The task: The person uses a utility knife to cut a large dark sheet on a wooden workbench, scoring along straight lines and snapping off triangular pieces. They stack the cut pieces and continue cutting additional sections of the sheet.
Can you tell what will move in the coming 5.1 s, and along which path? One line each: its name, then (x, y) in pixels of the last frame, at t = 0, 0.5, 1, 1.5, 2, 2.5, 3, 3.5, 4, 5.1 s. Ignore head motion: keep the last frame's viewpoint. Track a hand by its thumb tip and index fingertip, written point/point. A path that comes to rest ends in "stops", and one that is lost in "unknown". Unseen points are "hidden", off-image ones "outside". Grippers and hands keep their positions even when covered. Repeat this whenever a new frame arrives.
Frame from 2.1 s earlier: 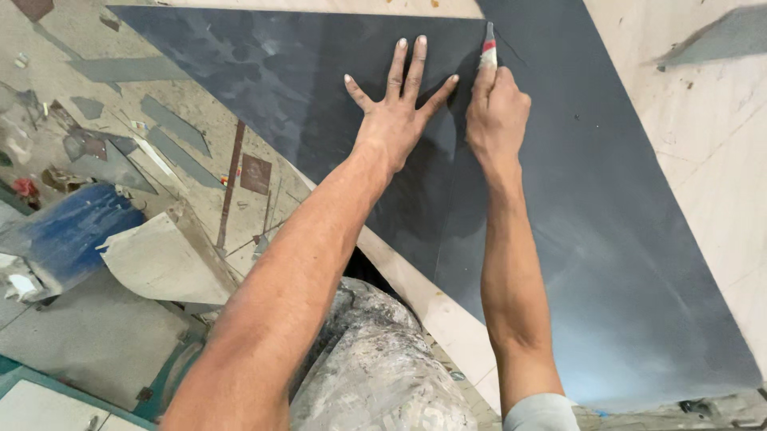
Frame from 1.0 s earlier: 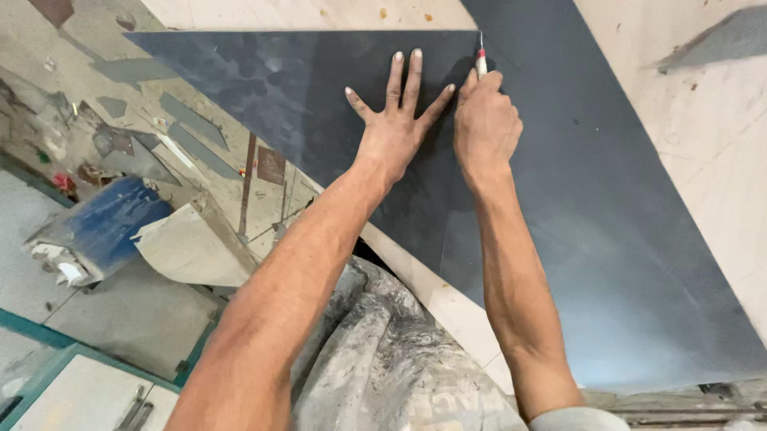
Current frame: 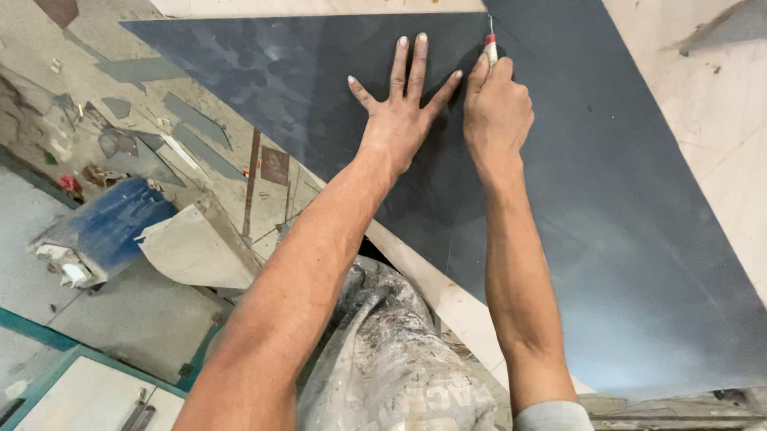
red and white utility knife: (491, 53) (459, 192) (467, 179) (479, 154) (493, 137) (480, 139) (457, 243) (477, 149) (455, 259) (462, 217)
left hand: (396, 137)/(456, 75) (390, 135)/(451, 80) (387, 137)/(449, 65) (410, 156)/(442, 121) (431, 188)/(459, 141) (423, 191)/(454, 145) (416, 195)/(453, 147) (421, 190)/(458, 142) (418, 196)/(456, 145) (434, 203)/(451, 161)
right hand: (481, 60)/(490, 81) (450, 184)/(465, 198) (452, 180)/(465, 199) (463, 155)/(477, 170) (474, 142)/(492, 153) (471, 147)/(484, 156) (450, 246)/(462, 254) (469, 157)/(479, 166) (447, 261)/(458, 272) (457, 222)/(467, 227)

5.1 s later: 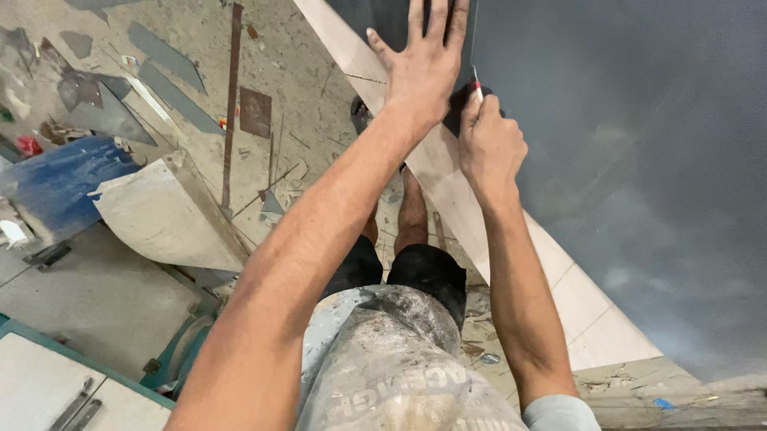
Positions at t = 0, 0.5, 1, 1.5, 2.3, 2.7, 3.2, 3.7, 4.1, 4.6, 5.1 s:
red and white utility knife: (478, 95) (467, 152) (474, 167) (480, 68) (512, 109) (477, 84) outside (676, 145) (493, 128) (492, 125) (518, 99)
dark gray triangular sheet piece: (378, 14) (378, 14) (378, 14) (378, 14) (378, 14) (378, 14) outside outside stops
left hand: (440, 85)/outside (431, 97)/(462, 17) (430, 100)/(459, 13) (447, 77)/(463, 5) (437, 109)/outside (413, 65)/(389, 10) (339, 23)/(302, 7) outside/(276, 2) (301, 5)/(287, 14) (344, 33)/(302, 18) (353, 29)/(326, 20)
right hand: (472, 97)/(484, 114) (458, 158)/(474, 172) (466, 163)/(474, 176) (468, 85)/(481, 103) (492, 106)/(497, 122) (462, 80)/(470, 74) (695, 111)/(722, 144) (656, 120)/(657, 128) (469, 124)/(502, 88) (464, 127)/(501, 96) (486, 96)/(514, 76)

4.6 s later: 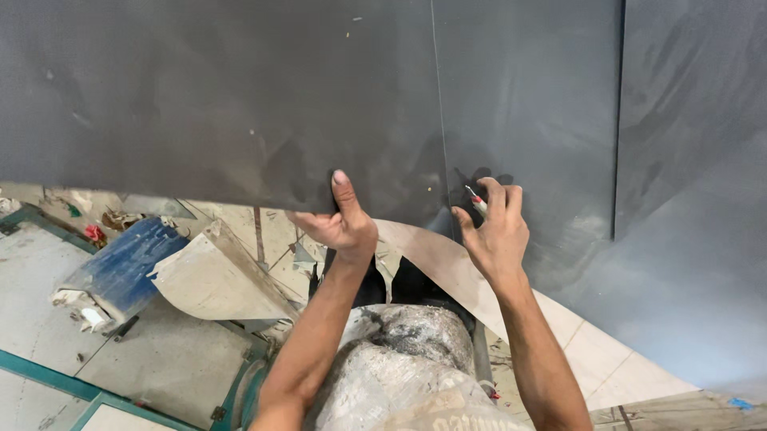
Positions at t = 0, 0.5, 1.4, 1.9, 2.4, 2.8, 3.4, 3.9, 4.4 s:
red and white utility knife: (481, 206) (498, 188) (493, 71) (483, 53) (522, 123) (611, 86) (491, 211) (468, 226) (447, 204)
dark gray triangular sheet piece: (695, 78) (695, 78) (695, 78) (695, 78) (695, 78) (695, 78) (624, 61) (576, 100) (654, 191)
dark gray triangular sheet piece: (264, 90) (263, 82) (252, 33) outside outside outside hidden hidden hidden
left hand: (337, 174)/(302, 173) (343, 177)/(320, 177) (364, 170)/(339, 169) (419, 176)/(392, 162) (258, 87)/(242, 78) (269, 41)/(280, 36) outside (236, 33)/(241, 10) (301, 65)/(315, 36)
right hand: (456, 209)/(484, 181) (468, 189)/(491, 168) (463, 78)/(492, 68) (456, 60)/(479, 57) (504, 108)/(503, 109) (608, 60)/(663, 26) (490, 189)/(513, 213) (447, 192)/(469, 225) (475, 203)/(478, 179)

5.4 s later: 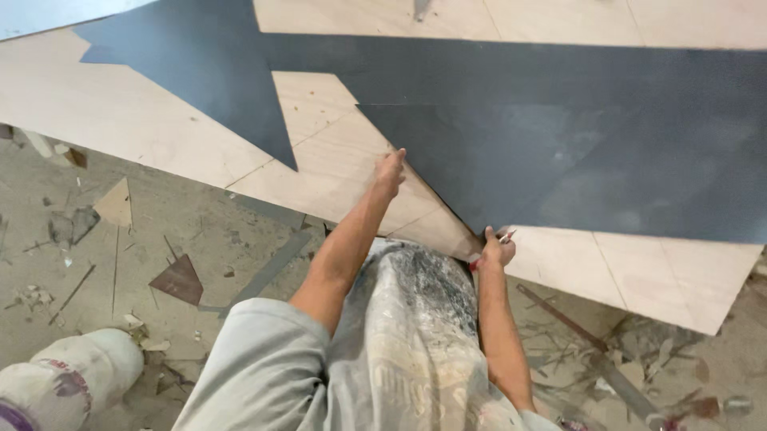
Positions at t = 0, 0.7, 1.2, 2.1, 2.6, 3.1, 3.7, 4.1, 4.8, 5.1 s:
red and white utility knife: (500, 243) (498, 230) (492, 240) (500, 255) (497, 257) (493, 266) (486, 266) stops
dark gray triangular sheet piece: (485, 156) (475, 135) (472, 136) (478, 146) (478, 145) (466, 148) (484, 145) (475, 161) stops
left hand: (410, 137)/(402, 142) (402, 115)/(376, 130) (394, 105)/(381, 122) (380, 108)/(374, 111) (376, 108)/(372, 112) (371, 104)/(367, 107) (370, 105)/(369, 113) (361, 103)/(360, 110) (358, 106)/(355, 111) (358, 108)/(357, 112)
right hand: (490, 217)/(503, 225) (481, 212)/(492, 217) (491, 215)/(499, 216) (507, 231)/(515, 233) (502, 234)/(508, 237) (494, 241)/(503, 243) (491, 234)/(498, 239) (481, 248)/(494, 248) (478, 245)/(488, 246) (485, 244)/(487, 247)

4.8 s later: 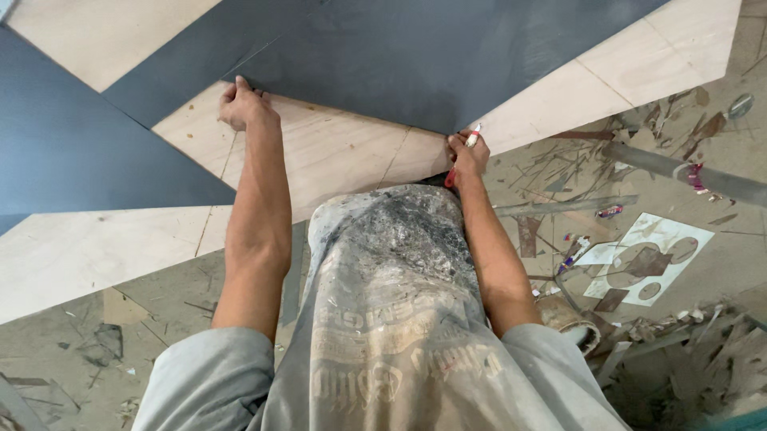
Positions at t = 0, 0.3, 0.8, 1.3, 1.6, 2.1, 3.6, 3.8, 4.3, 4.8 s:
dark gray triangular sheet piece: (401, 60) (403, 58) (399, 62) (400, 61) (401, 61) (400, 57) (403, 21) (399, 23) (406, 23) (404, 35)
left hand: (234, 72)/(236, 79) (236, 75)/(239, 80) (234, 75)/(238, 78) (234, 77)/(237, 79) (233, 74)/(236, 79) (234, 73)/(237, 78) (242, 69)/(227, 67) (246, 70)/(232, 67) (246, 67)/(240, 63) (245, 72)/(231, 63)
right hand: (449, 132)/(459, 126) (456, 127)/(459, 127) (451, 124)/(456, 129) (451, 125)/(456, 130) (451, 123)/(457, 129) (449, 123)/(454, 128) (455, 113)/(465, 115) stops

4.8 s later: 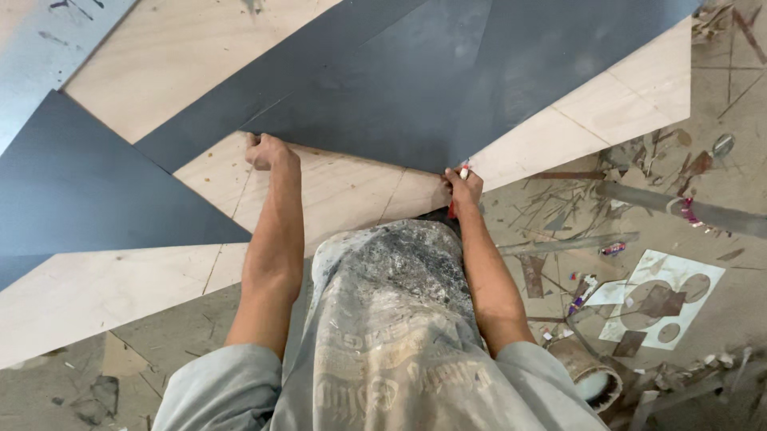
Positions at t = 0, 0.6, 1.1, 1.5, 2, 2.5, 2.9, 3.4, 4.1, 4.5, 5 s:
red and white utility knife: (460, 186) (455, 183) (459, 181) (461, 180) (462, 180) (459, 176) (444, 174) (423, 194) (434, 207) (480, 115) (490, 32)
dark gray triangular sheet piece: (398, 96) (390, 88) (389, 82) (389, 82) (394, 82) (398, 86) (394, 91) stops
left hand: (259, 129)/(248, 122) (253, 132)/(248, 126) (258, 124)/(243, 128) (309, 120)/(266, 93) (325, 136)/(274, 96) (327, 148)/(290, 93) (311, 154)/(273, 100) (365, 119)/(371, 67) (422, 74)/(449, 6) (420, 67)/(454, 17) (432, 67)/(460, 22)
right hand: (444, 162)/(448, 165) (435, 165)/(442, 167) (439, 160)/(447, 162) (440, 158)/(450, 158) (442, 160)/(449, 161) (442, 162)/(455, 166) (429, 171)/(424, 132) (404, 185)/(401, 151) (423, 199)/(425, 170) (484, 106)/(481, 99) (495, 18)/(481, 34)

